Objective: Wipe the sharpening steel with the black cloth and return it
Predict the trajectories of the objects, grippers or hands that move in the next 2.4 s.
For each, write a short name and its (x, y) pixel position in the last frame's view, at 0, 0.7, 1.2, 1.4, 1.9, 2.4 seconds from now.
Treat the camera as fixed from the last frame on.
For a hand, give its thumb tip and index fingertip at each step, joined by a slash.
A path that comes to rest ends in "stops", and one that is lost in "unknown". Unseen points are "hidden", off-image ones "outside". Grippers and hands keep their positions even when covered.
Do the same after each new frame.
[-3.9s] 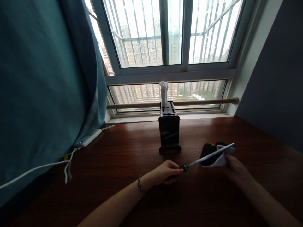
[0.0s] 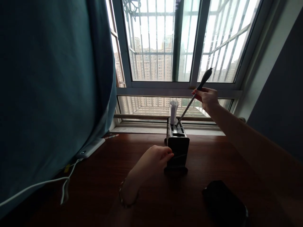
sharpening steel with black handle: (195, 96) (192, 95) (191, 96) (191, 97) (181, 96) (180, 110)
left hand: (174, 154)/(173, 160) (170, 156)/(168, 161) (170, 158)/(168, 162) (171, 159)/(170, 162) (167, 144)/(166, 144) (179, 120)/(176, 112)
right hand: (195, 88)/(196, 89) (191, 89)/(193, 87) (190, 91)/(191, 89) (190, 92)/(191, 91) (179, 90)/(181, 88) (177, 107)/(179, 106)

